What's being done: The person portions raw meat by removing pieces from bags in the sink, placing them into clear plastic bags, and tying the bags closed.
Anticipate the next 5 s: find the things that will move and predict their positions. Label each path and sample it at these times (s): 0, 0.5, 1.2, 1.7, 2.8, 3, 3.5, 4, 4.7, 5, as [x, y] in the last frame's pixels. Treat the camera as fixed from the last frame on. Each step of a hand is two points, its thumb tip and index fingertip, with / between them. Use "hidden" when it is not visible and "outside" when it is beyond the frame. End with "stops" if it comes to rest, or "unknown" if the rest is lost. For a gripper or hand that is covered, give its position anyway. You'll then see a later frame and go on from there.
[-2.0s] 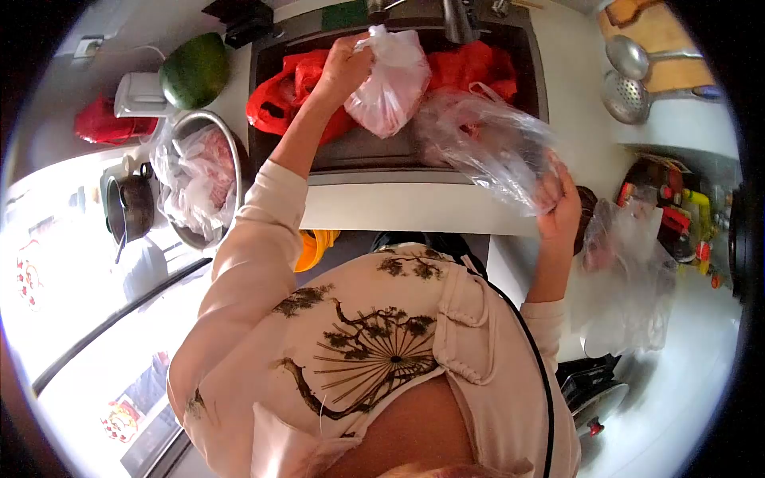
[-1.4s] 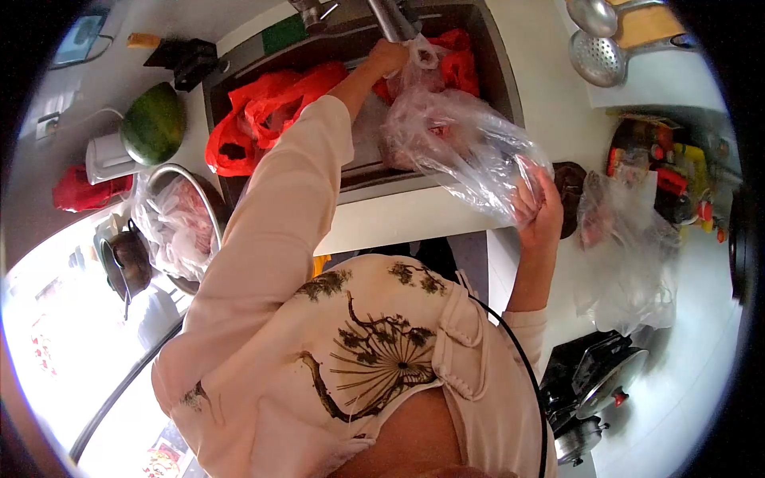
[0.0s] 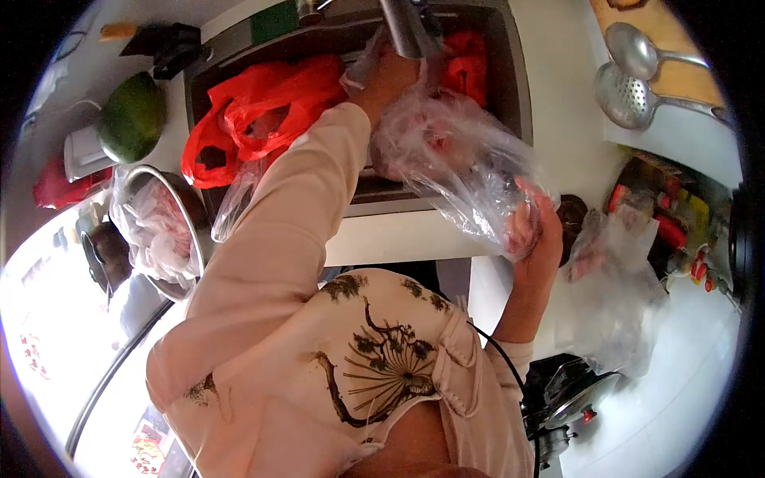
clear plastic bag: [460, 167] [469, 169] [466, 167] [464, 172] [476, 187] [479, 187] [491, 205] [492, 204] [472, 182] [429, 132]
handful of raw meat strips: hidden hidden [404, 73] [404, 65] [398, 67] [394, 90] [463, 193] [481, 159] [448, 167] [415, 132]
left hand: [419, 67]/[414, 53] [419, 73]/[411, 59] [417, 66]/[404, 61] [411, 72]/[401, 66] [405, 57]/[397, 50] [404, 74]/[404, 65] [455, 181]/[463, 159] [484, 171]/[496, 146] [392, 141]/[405, 126] [321, 160]/[332, 146]
right hand: [549, 198]/[521, 181] [555, 196]/[528, 178] [553, 192]/[524, 176] [552, 192]/[523, 177] [556, 200]/[528, 181] [559, 199]/[533, 181] [559, 200]/[533, 177] [561, 203]/[538, 178] [563, 199]/[570, 178] [433, 145]/[434, 126]

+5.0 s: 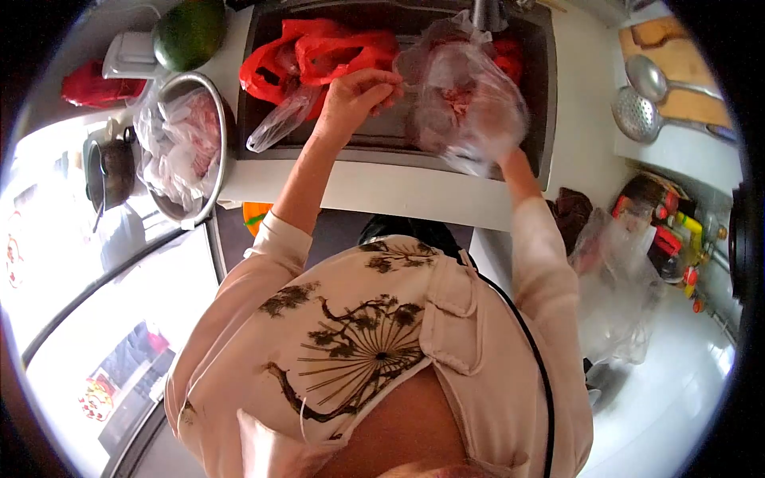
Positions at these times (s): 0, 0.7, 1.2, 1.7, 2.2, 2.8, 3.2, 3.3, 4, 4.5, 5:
clear plastic bag: [469, 108] [561, 104] [606, 138] [511, 115] [494, 117] [481, 117] [488, 115] [487, 123] [496, 133] [491, 137] [493, 126]
handful of raw meat strips: [457, 105] [523, 99] [562, 125] hidden hidden hidden hidden hidden hidden hidden hidden
handful of raw meat strips: hidden hidden hidden hidden hidden [450, 44] [435, 38] [425, 48] [490, 117] hidden hidden
left hand: [388, 87]/[399, 80] [334, 116]/[347, 106] [355, 129]/[366, 118] [444, 59]/[449, 52] [457, 51]/[455, 44] [459, 39]/[457, 36] [447, 34]/[445, 26] [447, 50]/[443, 36] [453, 44]/[459, 46] [459, 75]/[458, 69] [450, 57]/[447, 55]
right hand: [470, 118]/[473, 104] [560, 90]/[565, 69] [617, 119]/[615, 119] [522, 115]/[517, 98] [535, 149]/[546, 138] [533, 155]/[540, 143] [553, 145]/[542, 139] [555, 146]/[536, 136] [569, 162]/[541, 138] [559, 170]/[533, 154] [569, 158]/[539, 143]

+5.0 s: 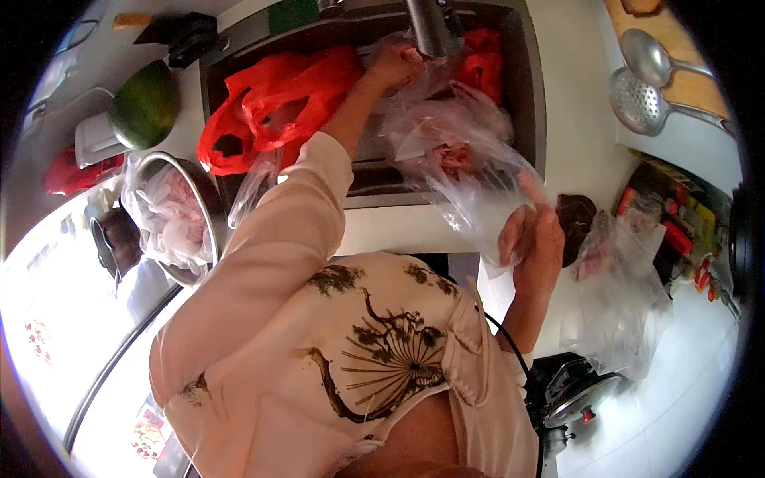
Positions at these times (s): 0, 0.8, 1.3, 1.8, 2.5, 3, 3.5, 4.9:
clear plastic bag: [466, 173] [465, 188] [428, 152] [444, 121] [632, 162] [618, 166] [608, 143] [357, 370]
clear plastic bag: hidden hidden hidden hidden hidden hidden [167, 293] [169, 271]
small bunch of raw meat: [411, 56] [441, 178] hidden hidden hidden hidden hidden hidden
left hand: [417, 65]/[414, 63] [413, 156]/[414, 131] [325, 186]/[325, 171] [298, 214]/[301, 202] [348, 217]/[353, 203] [347, 222]/[351, 208] [347, 226]/[345, 211] [194, 348]/[190, 343]
right hand: [556, 207]/[524, 179] [548, 203]/[554, 174] [437, 164]/[439, 133] [465, 98]/[459, 90] [676, 183]/[669, 158] [661, 188]/[657, 157] [620, 155]/[629, 155] [166, 248]/[167, 241]

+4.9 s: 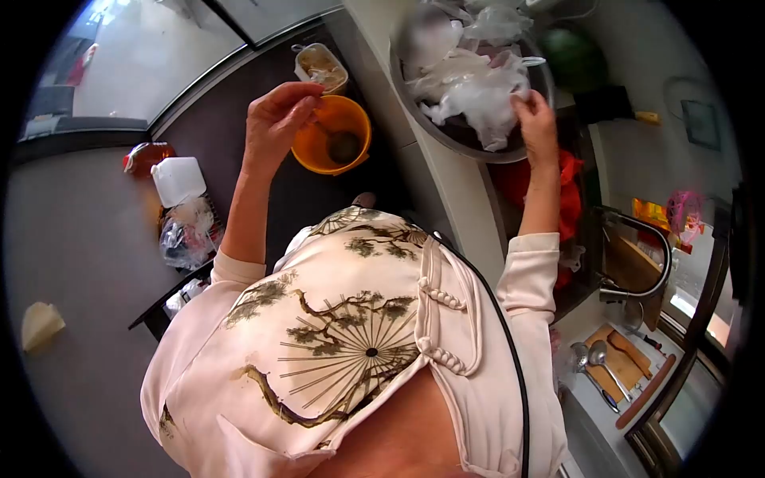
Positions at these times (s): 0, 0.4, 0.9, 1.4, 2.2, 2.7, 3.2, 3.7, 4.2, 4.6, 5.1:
clear plastic bag: [480, 90] [536, 135] [522, 153] [542, 166] [551, 193] [529, 136] [520, 144] [531, 154] [522, 149] [531, 162] [520, 203]
left hand: [314, 98]/[323, 89] [418, 92]/[427, 79] [476, 136]/[490, 103] [448, 128]/[449, 121] [527, 143]/[527, 132] [524, 137]/[521, 133] [505, 143]/[497, 135] [516, 154]/[517, 142] [502, 155]/[499, 143] [509, 152]/[509, 143] [513, 186]/[516, 167]
right hand: [510, 99]/[510, 96] [583, 136]/[571, 128] [571, 148]/[554, 141] [612, 173]/[595, 163] [610, 170]/[595, 176] [545, 153]/[532, 152] [534, 150]/[528, 151] [530, 159]/[519, 155] [509, 158]/[512, 158] [522, 165]/[519, 166] [522, 170]/[530, 188]

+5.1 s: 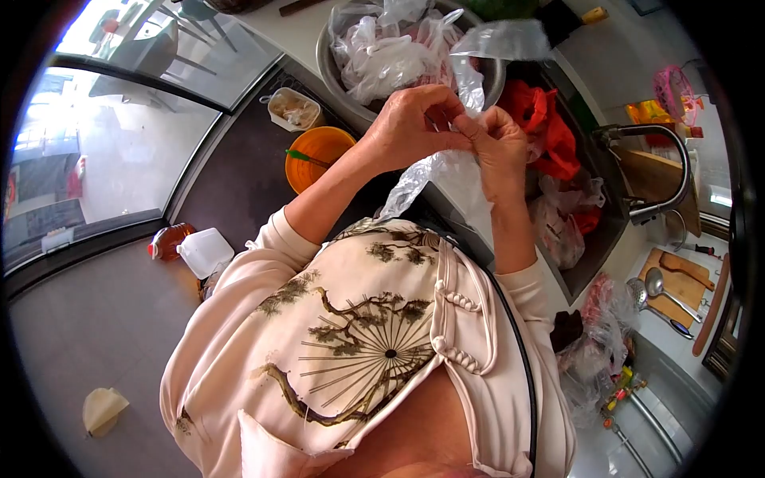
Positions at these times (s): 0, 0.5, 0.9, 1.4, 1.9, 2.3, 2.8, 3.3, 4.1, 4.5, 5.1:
translucent white bag of raw meat: [574, 194] [574, 194] [574, 194] [574, 194] [574, 194] [574, 194] [618, 219] [616, 215] [617, 188] [612, 145] [603, 198]
clear plastic bag: [460, 149] [441, 91] [453, 94] [517, 111] [570, 213] [574, 256] [566, 271] [564, 259] [568, 268] [571, 269] [593, 284]
left hand: [462, 138]/[456, 118] [335, 46]/[338, 50] [387, 10]/[378, 25] [513, 111]/[504, 78] [572, 173]/[566, 152] [571, 221]/[570, 201] [572, 212]/[575, 202] [573, 197]/[587, 185] [622, 151]/[620, 153] [641, 128]/[640, 130] [604, 160]/[603, 158]
right hand: [462, 118]/[482, 132] [557, 125]/[558, 147] [506, 119]/[551, 81] [540, 114]/[549, 112] [596, 251]/[597, 243] [588, 286]/[593, 285] [588, 302]/[588, 299] [585, 289]/[585, 285] [586, 295]/[584, 293] [589, 304]/[584, 299] [598, 321]/[596, 321]

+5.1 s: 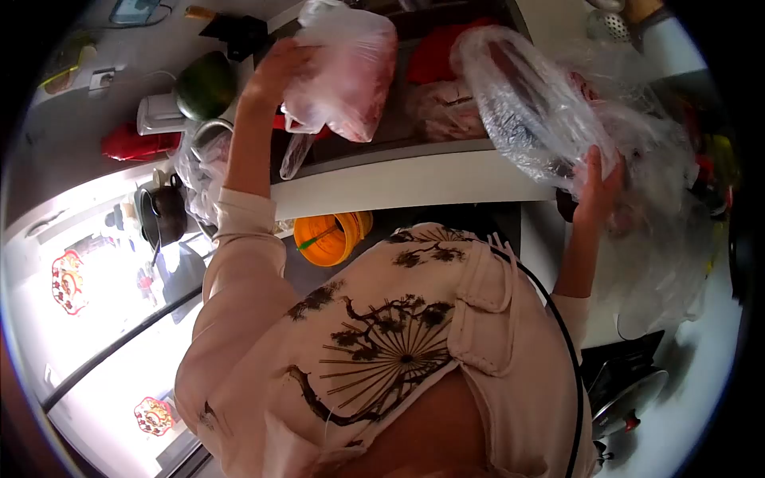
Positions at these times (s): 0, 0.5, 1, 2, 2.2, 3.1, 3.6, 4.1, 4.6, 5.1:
translucent white bag of raw meat: [343, 74] [374, 92] [395, 99] [397, 91] stops
clear plastic bag: [532, 110] [530, 87] [511, 80] [467, 102] [465, 102] [488, 81] [485, 80] [479, 75] [466, 77] [475, 80]
handful of raw meat strips: hidden hidden hidden hidden hidden hidden hidden [393, 115] [374, 115] [456, 65]
left hand: [307, 54]/[317, 46] [372, 83]/[373, 79] [399, 112]/[399, 102] [414, 90]/[414, 77] [421, 91]/[420, 77] [430, 92]/[429, 82] [422, 84]/[419, 82] [400, 101]/[396, 107] [372, 100]/[371, 98] [469, 58]/[469, 54]
right hand: [594, 146]/[602, 140] [595, 129]/[606, 130] [584, 115]/[590, 112] [521, 119]/[530, 111] [518, 117]/[527, 109] [547, 101]/[559, 96] [534, 89]/[543, 90] [528, 81]/[535, 80] [511, 78]/[516, 75] [516, 80]/[521, 79]

